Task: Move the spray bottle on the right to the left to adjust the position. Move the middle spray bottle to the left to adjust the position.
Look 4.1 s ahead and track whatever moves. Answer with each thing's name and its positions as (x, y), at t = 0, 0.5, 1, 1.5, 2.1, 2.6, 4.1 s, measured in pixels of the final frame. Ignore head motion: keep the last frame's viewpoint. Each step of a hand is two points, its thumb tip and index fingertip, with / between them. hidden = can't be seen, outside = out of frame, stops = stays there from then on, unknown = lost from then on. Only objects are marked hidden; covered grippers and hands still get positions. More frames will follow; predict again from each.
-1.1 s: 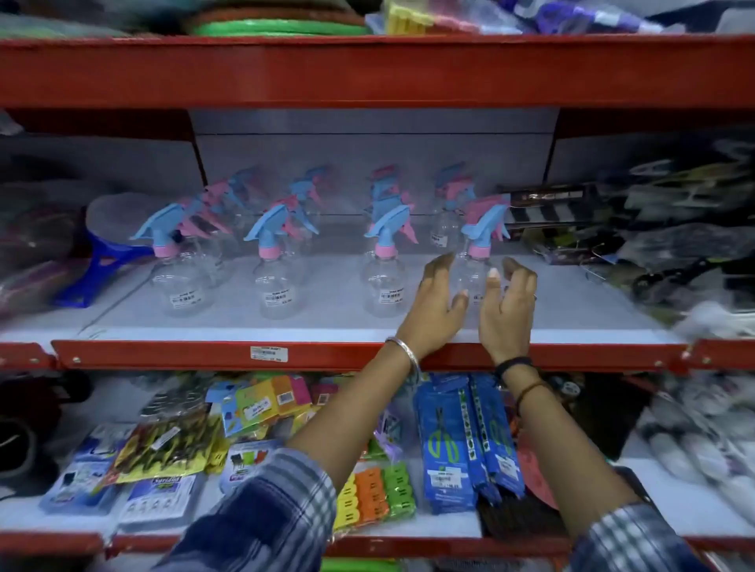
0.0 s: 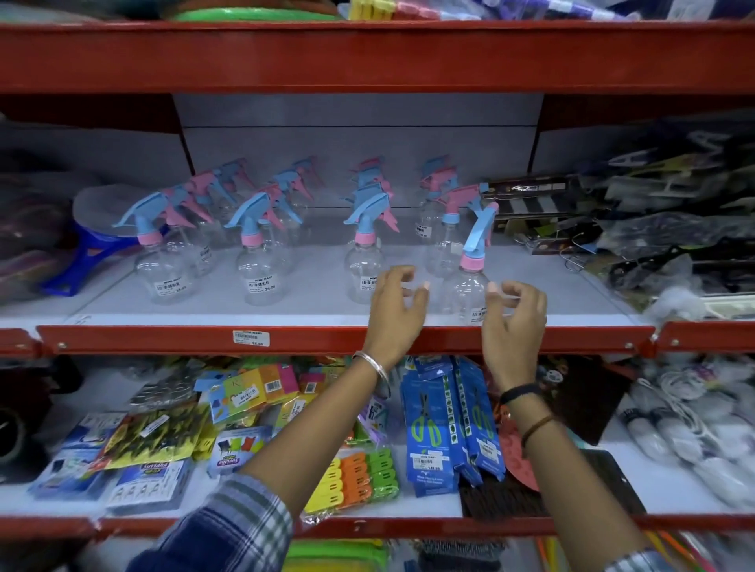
clear spray bottle with blue and pink trigger: (366, 250) (365, 249) (361, 266) (360, 272) stops
clear spray bottle with blue and pink trigger: (254, 250) (254, 250) (254, 250) (254, 250) (253, 252) (239, 272) (228, 273)
clear spray bottle with blue and pink trigger: (155, 249) (155, 249) (155, 249) (155, 249) (155, 249) (155, 249) (122, 272)
left hand: (428, 282)/(417, 266) (363, 263)/(349, 241) (358, 284)/(354, 254) (288, 274)/(282, 261) (245, 279)/(241, 251) (219, 295)/(224, 266) (102, 282)/(112, 263)
right hand: (492, 285)/(498, 286) (372, 252)/(383, 250) (369, 269)/(378, 271) (356, 293)/(372, 282) (250, 264)/(273, 255) (237, 280)/(265, 274) (120, 275)/(147, 285)

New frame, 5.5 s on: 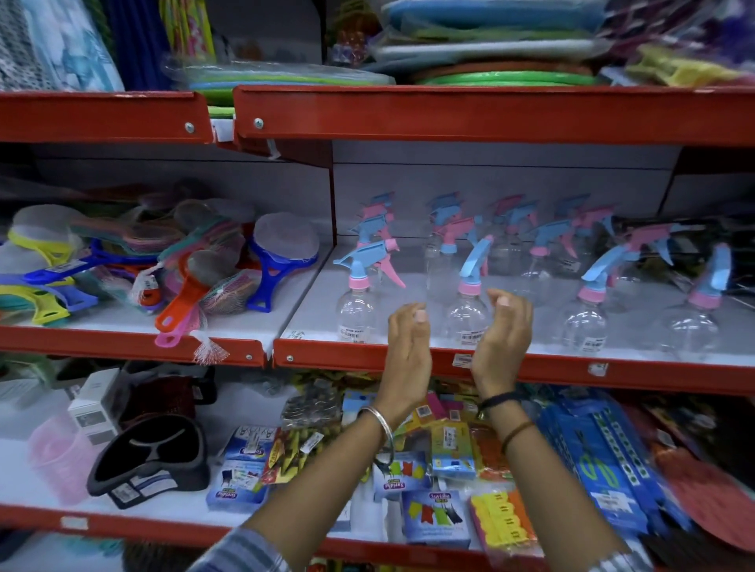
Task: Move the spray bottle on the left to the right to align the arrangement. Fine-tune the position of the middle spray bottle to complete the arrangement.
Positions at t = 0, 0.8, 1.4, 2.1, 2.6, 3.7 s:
left hand: (421, 314)/(429, 303) (458, 297)/(455, 295) (512, 320)/(523, 303) (589, 305)/(608, 323) (587, 305)/(599, 322) (733, 318)/(699, 310)
right hand: (507, 298)/(483, 293) (512, 303)/(484, 314) (608, 318)/(571, 311) (650, 300)/(595, 308) (650, 310)/(608, 321) outside/(729, 325)

